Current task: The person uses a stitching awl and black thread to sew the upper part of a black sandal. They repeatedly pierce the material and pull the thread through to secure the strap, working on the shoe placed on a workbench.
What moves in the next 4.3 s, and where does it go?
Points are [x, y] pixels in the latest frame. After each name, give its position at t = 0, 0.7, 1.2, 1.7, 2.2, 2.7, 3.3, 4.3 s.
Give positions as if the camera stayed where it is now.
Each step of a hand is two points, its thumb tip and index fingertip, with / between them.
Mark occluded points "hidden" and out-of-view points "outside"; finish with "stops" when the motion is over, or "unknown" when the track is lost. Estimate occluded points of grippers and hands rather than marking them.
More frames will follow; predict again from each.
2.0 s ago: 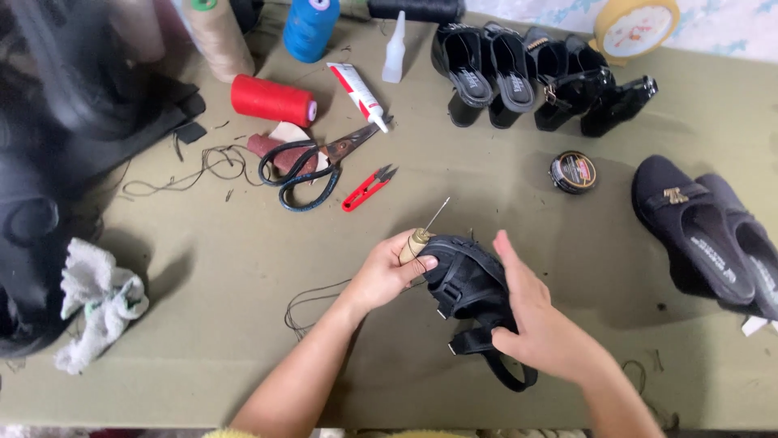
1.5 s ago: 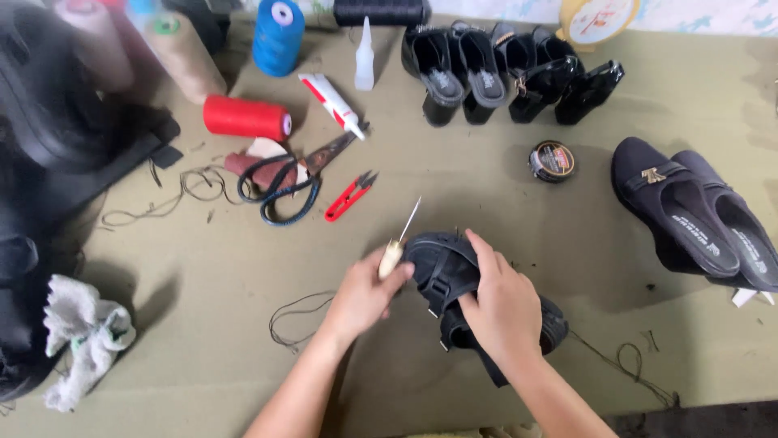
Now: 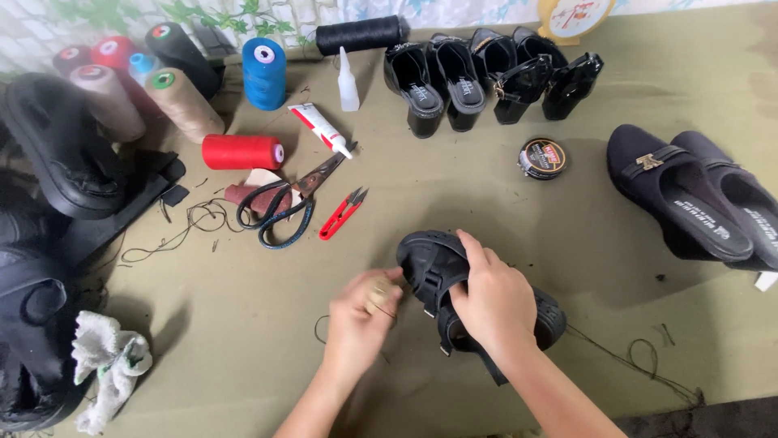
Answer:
black strap sandal: [459, 298] [459, 293] [460, 296] [460, 296] [456, 307] [446, 318] [439, 312] [442, 310]
wooden-handled stitching awl: [381, 296] [399, 333] [402, 356] [402, 357] [160, 327] [321, 265] [359, 264] [370, 268]
long black sewing thread: [320, 326] [324, 321] [328, 320] [328, 324] [310, 333] [258, 282] [297, 279] [299, 277]
left hand: [394, 291]/[403, 288] [391, 337]/[403, 310] [378, 347]/[403, 323] [390, 344]/[402, 323] [201, 321]/[199, 308] [341, 278]/[344, 251] [384, 276]/[399, 266] [393, 285]/[412, 260]
right hand: [465, 284]/[463, 234] [469, 278]/[467, 230] [471, 278]/[465, 227] [471, 276]/[467, 227] [468, 306]/[458, 247] [465, 326]/[446, 268] stops

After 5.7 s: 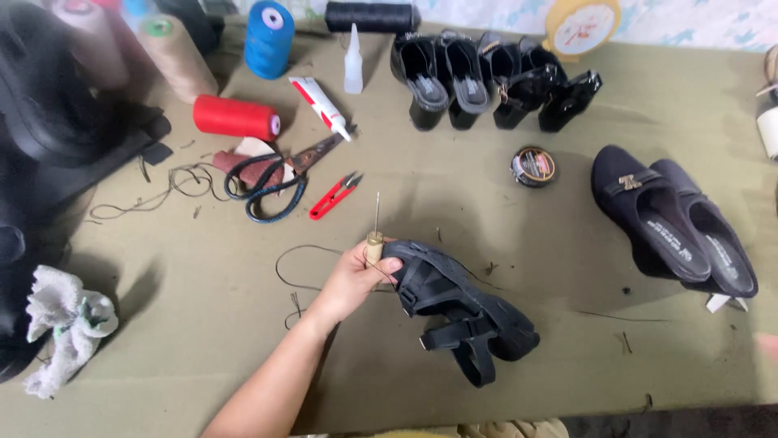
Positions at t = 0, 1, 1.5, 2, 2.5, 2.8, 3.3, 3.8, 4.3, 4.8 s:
black strap sandal: [459, 304] [447, 279] [446, 278] [454, 270] [457, 272] [467, 275] [458, 279] [463, 278] stops
wooden-handled stitching awl: [374, 246] [355, 244] [229, 211] [287, 215] [290, 217] [288, 217] [297, 219] [300, 252] [303, 251] [348, 262]
long black sewing thread: [292, 253] [292, 262] [342, 217] [362, 216] [363, 215] [369, 214] [376, 207] [387, 211] [381, 212] [328, 253]
left hand: [402, 263]/[401, 243] [373, 256]/[369, 256] [265, 209]/[250, 184] [299, 237]/[290, 187] [309, 235]/[307, 193] [311, 234]/[310, 194] [317, 234]/[323, 199] [327, 248]/[328, 232] [321, 263]/[329, 243] [382, 277]/[387, 253]
right hand: [712, 333]/[722, 295] [497, 274]/[488, 268] [502, 270]/[490, 266] [488, 297]/[494, 274] [481, 352]/[548, 280] [488, 336]/[548, 284] [500, 352]/[540, 299] [470, 332]/[517, 277] [474, 332]/[512, 277] [476, 334]/[538, 275]

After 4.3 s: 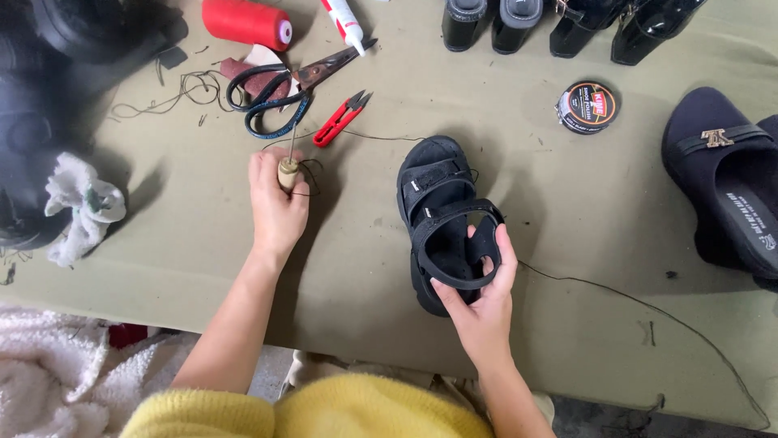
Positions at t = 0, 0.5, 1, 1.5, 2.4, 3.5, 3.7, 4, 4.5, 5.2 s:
black strap sandal: [445, 224] [445, 225] [437, 223] [436, 238] [436, 234] [429, 226] stops
wooden-handled stitching awl: [288, 172] [329, 189] [324, 198] [320, 207] [320, 207] [320, 207] [320, 207] [319, 204] [201, 208] [143, 188]
long black sewing thread: [365, 136] [298, 173] [298, 173] [298, 173] [298, 173] [298, 173] [298, 173] [298, 173] [290, 222] [294, 203]
left hand: [292, 183]/[300, 162] [352, 207]/[356, 180] [345, 224]/[387, 204] [451, 184]/[437, 197] [449, 172]/[441, 181] [214, 180]/[218, 180] [264, 202]/[281, 186] [312, 224]/[309, 179] [195, 233]/[205, 199] [131, 201]/[99, 128]
right hand: [438, 282]/[500, 229] [438, 283]/[529, 231] [435, 276]/[490, 221] [442, 276]/[440, 253] [444, 275]/[446, 255] [438, 271]/[441, 251] [437, 272]/[440, 251] [435, 269]/[440, 252] [442, 271]/[445, 253] [443, 273]/[448, 251]

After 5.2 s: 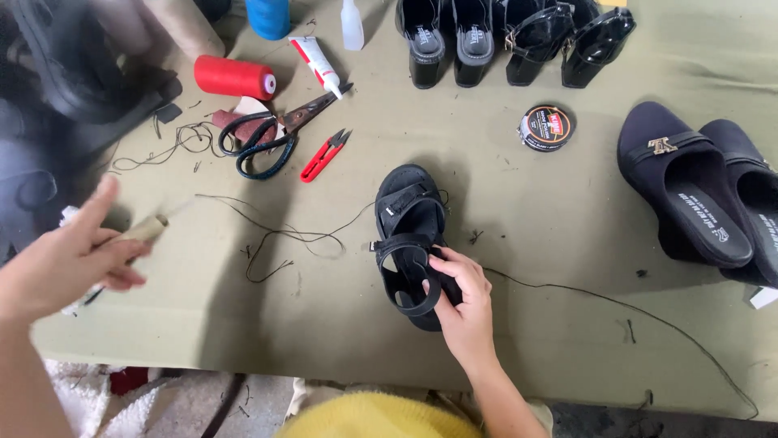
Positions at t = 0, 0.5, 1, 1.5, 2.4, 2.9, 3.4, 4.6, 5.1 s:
wooden-handled stitching awl: [146, 230] [61, 185] [334, 161] [382, 182] [375, 181] [379, 183] [381, 186] [371, 202] [370, 224]
long black sewing thread: [286, 232] [234, 199] stops
left hand: [136, 242]/[107, 179] [65, 224]/[56, 142] [327, 167]/[338, 155] [377, 186]/[388, 174] [369, 185]/[375, 173] [374, 185]/[373, 175] [377, 191]/[366, 185] [379, 200]/[354, 209] [373, 223]/[354, 209]
right hand: [427, 285]/[429, 264] [429, 286]/[430, 263] [430, 285]/[432, 261] [429, 282]/[433, 261] [429, 282]/[431, 261] [430, 281]/[431, 259] [429, 281]/[432, 258] [402, 293]/[454, 235] [408, 281]/[437, 233]

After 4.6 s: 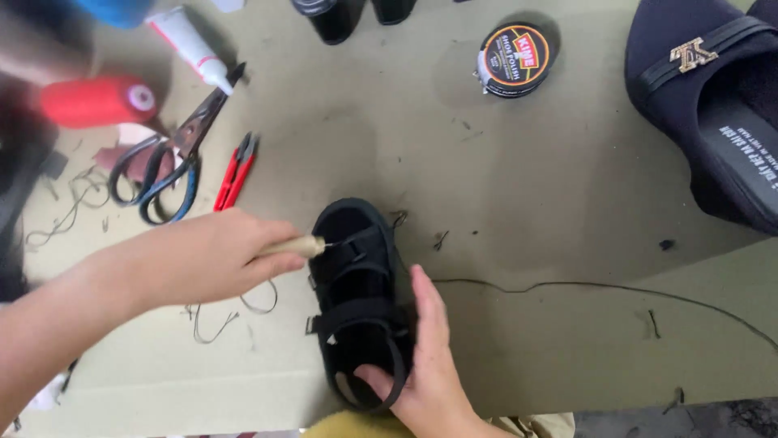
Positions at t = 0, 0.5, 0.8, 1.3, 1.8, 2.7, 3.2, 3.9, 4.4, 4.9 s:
black strap sandal: [359, 304] [364, 291] [367, 293] [366, 293] [365, 289] [365, 283] [366, 278] [370, 281] [373, 279] [369, 300]
wooden-handled stitching awl: [301, 247] [315, 261] [315, 280] [316, 288] [319, 286] [323, 283] [324, 282] [330, 275] [335, 273] [323, 271]
left hand: [302, 259]/[273, 275] [309, 278]/[279, 265] [307, 298]/[279, 287] [305, 300]/[278, 294] [307, 299]/[284, 290] [313, 296]/[285, 293] [316, 301]/[289, 296] [331, 284]/[306, 300] [332, 283]/[294, 278] [319, 290]/[304, 281]
right hand: [359, 366]/[419, 276] [361, 357]/[395, 277] [386, 357]/[396, 292] [378, 355]/[393, 294] [376, 351]/[394, 292] [379, 337]/[392, 289] [379, 333]/[391, 285] [385, 334]/[390, 289] [388, 329]/[392, 287] [389, 367]/[395, 272]

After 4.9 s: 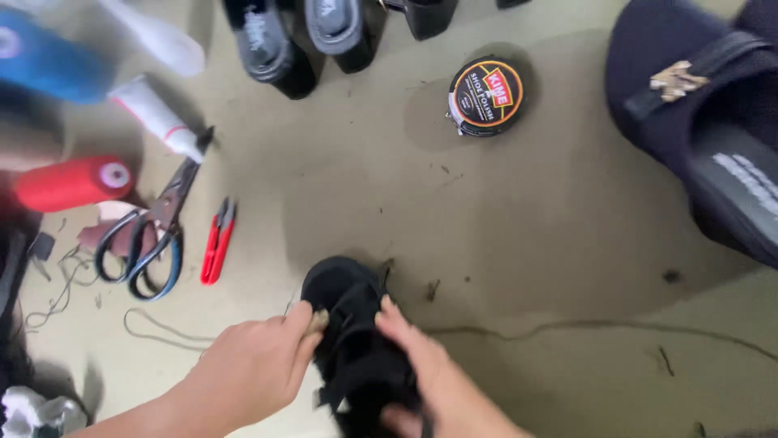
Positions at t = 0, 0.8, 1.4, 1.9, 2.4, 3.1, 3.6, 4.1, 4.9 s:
black strap sandal: [359, 347] [376, 400] outside [393, 402] [385, 375] [383, 366] [383, 362] [382, 360] [377, 345]
wooden-handled stitching awl: [316, 321] [328, 369] [322, 386] [343, 355] [344, 344] [343, 344] [346, 338] stops
left hand: [314, 341]/[300, 334] [312, 393]/[316, 347] [335, 372]/[300, 400] [348, 350]/[321, 394] [341, 349]/[319, 380] [338, 356]/[314, 376] [341, 359]/[313, 355] [337, 345]/[310, 350] [347, 350]/[316, 350]
right hand: [387, 409]/[379, 317] [355, 416]/[400, 309] outside/[398, 375] outside/[403, 364] [427, 428]/[403, 349] [431, 417]/[400, 346] [434, 414]/[399, 344] [447, 418]/[398, 345] [395, 421]/[392, 344]

